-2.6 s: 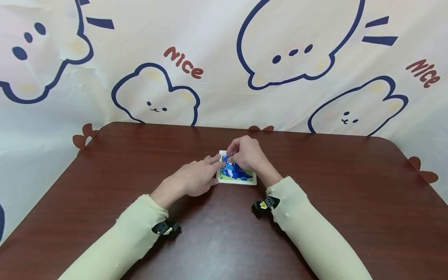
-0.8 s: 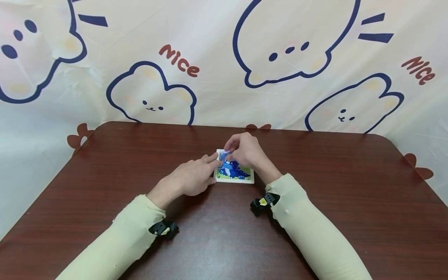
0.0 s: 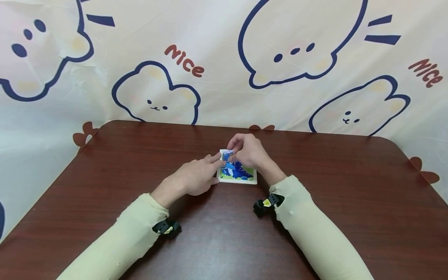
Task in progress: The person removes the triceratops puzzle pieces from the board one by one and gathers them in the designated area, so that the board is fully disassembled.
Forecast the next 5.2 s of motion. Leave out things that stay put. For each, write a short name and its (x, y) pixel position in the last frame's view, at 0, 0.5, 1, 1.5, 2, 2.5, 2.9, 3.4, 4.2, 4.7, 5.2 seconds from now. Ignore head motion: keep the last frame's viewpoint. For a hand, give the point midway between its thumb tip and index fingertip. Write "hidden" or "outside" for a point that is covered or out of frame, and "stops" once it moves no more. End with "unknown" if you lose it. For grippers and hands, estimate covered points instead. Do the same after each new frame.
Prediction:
blue and white corner puzzle piece: (227, 156) (227, 155) (227, 154) (227, 155) (233, 151) (244, 149) (256, 151) (267, 154) stops
right hand: (224, 154) (223, 155) (224, 154) (225, 153) (230, 150) (241, 149) (254, 150) (264, 153) stops

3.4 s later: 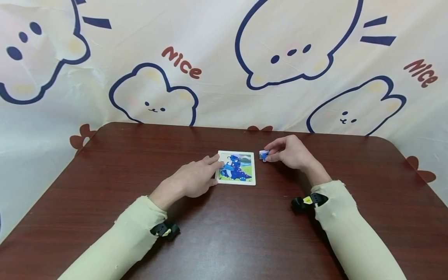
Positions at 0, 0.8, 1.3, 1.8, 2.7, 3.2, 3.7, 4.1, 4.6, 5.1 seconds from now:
right hand: (262, 154) (263, 156) (263, 156) (262, 155) (258, 147) (244, 150) (234, 155) (231, 156) stops

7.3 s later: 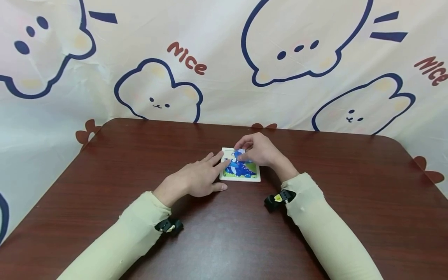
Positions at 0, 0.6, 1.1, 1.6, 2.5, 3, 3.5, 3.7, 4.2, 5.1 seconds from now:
blue edge puzzle piece with side tab: (239, 152) (241, 153) (240, 153) (240, 153) (241, 150) (251, 145) (271, 144) (278, 145) (285, 153) (285, 154)
right hand: (232, 154) (235, 154) (235, 155) (235, 153) (237, 150) (248, 146) (267, 144) (273, 146) (281, 152) (281, 154)

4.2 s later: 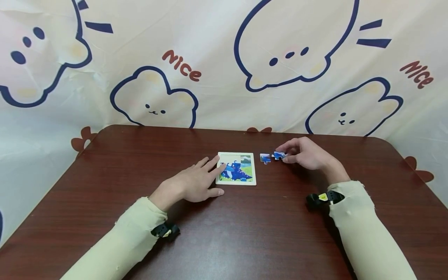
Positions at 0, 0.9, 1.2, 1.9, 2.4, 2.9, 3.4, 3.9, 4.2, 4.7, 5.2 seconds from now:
right hand: (275, 155) (276, 157) (276, 157) (275, 157) (275, 157) (273, 152) (262, 149) (249, 154) (243, 157) (242, 159) (241, 160)

